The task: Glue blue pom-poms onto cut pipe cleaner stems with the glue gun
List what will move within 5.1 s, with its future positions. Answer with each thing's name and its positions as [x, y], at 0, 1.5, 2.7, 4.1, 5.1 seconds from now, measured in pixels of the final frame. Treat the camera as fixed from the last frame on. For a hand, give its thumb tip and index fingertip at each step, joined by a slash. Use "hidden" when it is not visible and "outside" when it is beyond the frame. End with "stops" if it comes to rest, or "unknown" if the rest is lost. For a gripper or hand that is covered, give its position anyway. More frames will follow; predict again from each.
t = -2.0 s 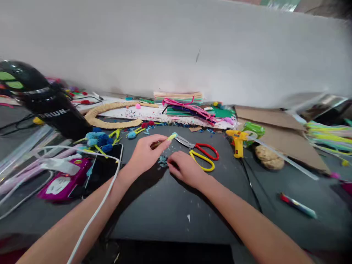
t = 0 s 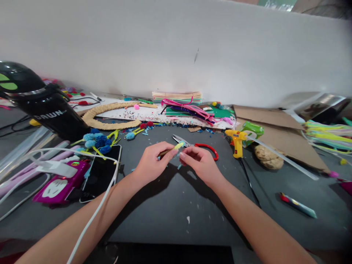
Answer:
yellow-green pipe cleaner stem with light blue tip: [179, 146] [180, 151] [181, 155] [170, 142] [173, 147]
left hand: [177, 151]/[177, 154] [172, 154]/[177, 156] [172, 156]/[178, 159] [169, 147]/[168, 151] [178, 155]/[173, 160]
right hand: [181, 155]/[182, 158] [187, 151]/[188, 153] [187, 157]/[185, 155] [185, 167]/[183, 166] [180, 156]/[182, 156]

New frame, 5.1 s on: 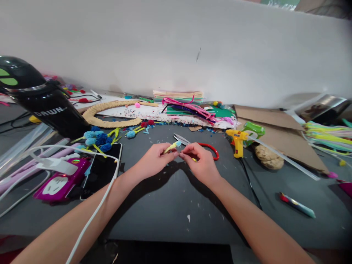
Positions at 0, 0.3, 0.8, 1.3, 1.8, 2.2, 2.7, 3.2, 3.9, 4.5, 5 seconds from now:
yellow-green pipe cleaner stem with light blue tip: [174, 146] [169, 141] [163, 137] [153, 129] stops
left hand: [179, 154]/[174, 159] [175, 149]/[171, 153] [168, 143]/[165, 148] [160, 134]/[159, 139] stops
right hand: [181, 155]/[183, 155] [195, 156]/[198, 151] [207, 159]/[209, 155] [197, 157]/[207, 156] stops

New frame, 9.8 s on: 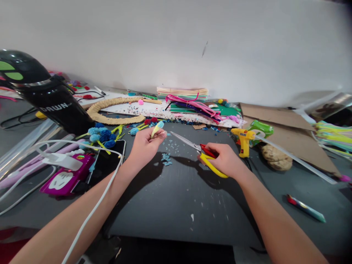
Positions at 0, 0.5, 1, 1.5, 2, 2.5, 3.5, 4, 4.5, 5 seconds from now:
left hand: [165, 135]/[163, 140] [165, 135]/[163, 140] [166, 136]/[164, 140] [166, 136]/[163, 141] [165, 136]/[163, 140] [165, 134]/[161, 143] [165, 134]/[157, 144] [166, 134]/[163, 142] [165, 134]/[161, 142] [165, 134]/[160, 143]

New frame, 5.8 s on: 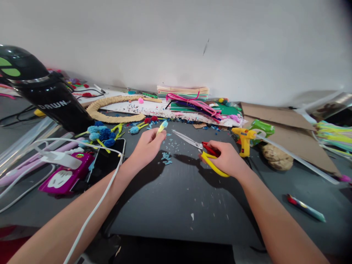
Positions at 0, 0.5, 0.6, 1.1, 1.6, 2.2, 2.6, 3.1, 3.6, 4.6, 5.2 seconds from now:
yellow-green pipe cleaner stem with light blue tip: [163, 127] [164, 126] [164, 127] [163, 126] [163, 127] [163, 127] [164, 126] [167, 131] [179, 144] [183, 148] [174, 141]
left hand: [165, 132]/[158, 143] [166, 132]/[161, 142] [166, 132]/[162, 142] [167, 132]/[162, 142] [167, 132]/[162, 142] [167, 132]/[160, 143] [167, 131]/[161, 143] [171, 135]/[168, 144] [179, 148]/[173, 155] [186, 153]/[178, 160] [169, 145]/[167, 146]
right hand: [202, 157]/[214, 156] [203, 158]/[212, 157] [203, 158]/[213, 157] [203, 158]/[213, 157] [203, 157]/[214, 157] [203, 158]/[213, 158] [207, 152]/[214, 153] [203, 157]/[209, 152] [191, 155]/[187, 148] [190, 155]/[192, 160] [237, 143]/[255, 151]

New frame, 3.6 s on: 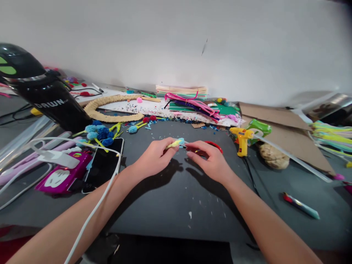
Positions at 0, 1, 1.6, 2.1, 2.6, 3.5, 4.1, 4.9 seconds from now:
yellow hot glue gun: [242, 136] [242, 136] [243, 137] [223, 133] [206, 149] stops
left hand: [178, 147]/[171, 154] [184, 152]/[176, 160] [167, 144]/[166, 146] stops
right hand: [190, 154]/[185, 148] [188, 154]/[190, 159] [235, 142]/[252, 150] [217, 142]/[215, 142] [194, 154]/[196, 154] [199, 156]/[200, 159] [200, 157]/[199, 158] [200, 156]/[202, 160]

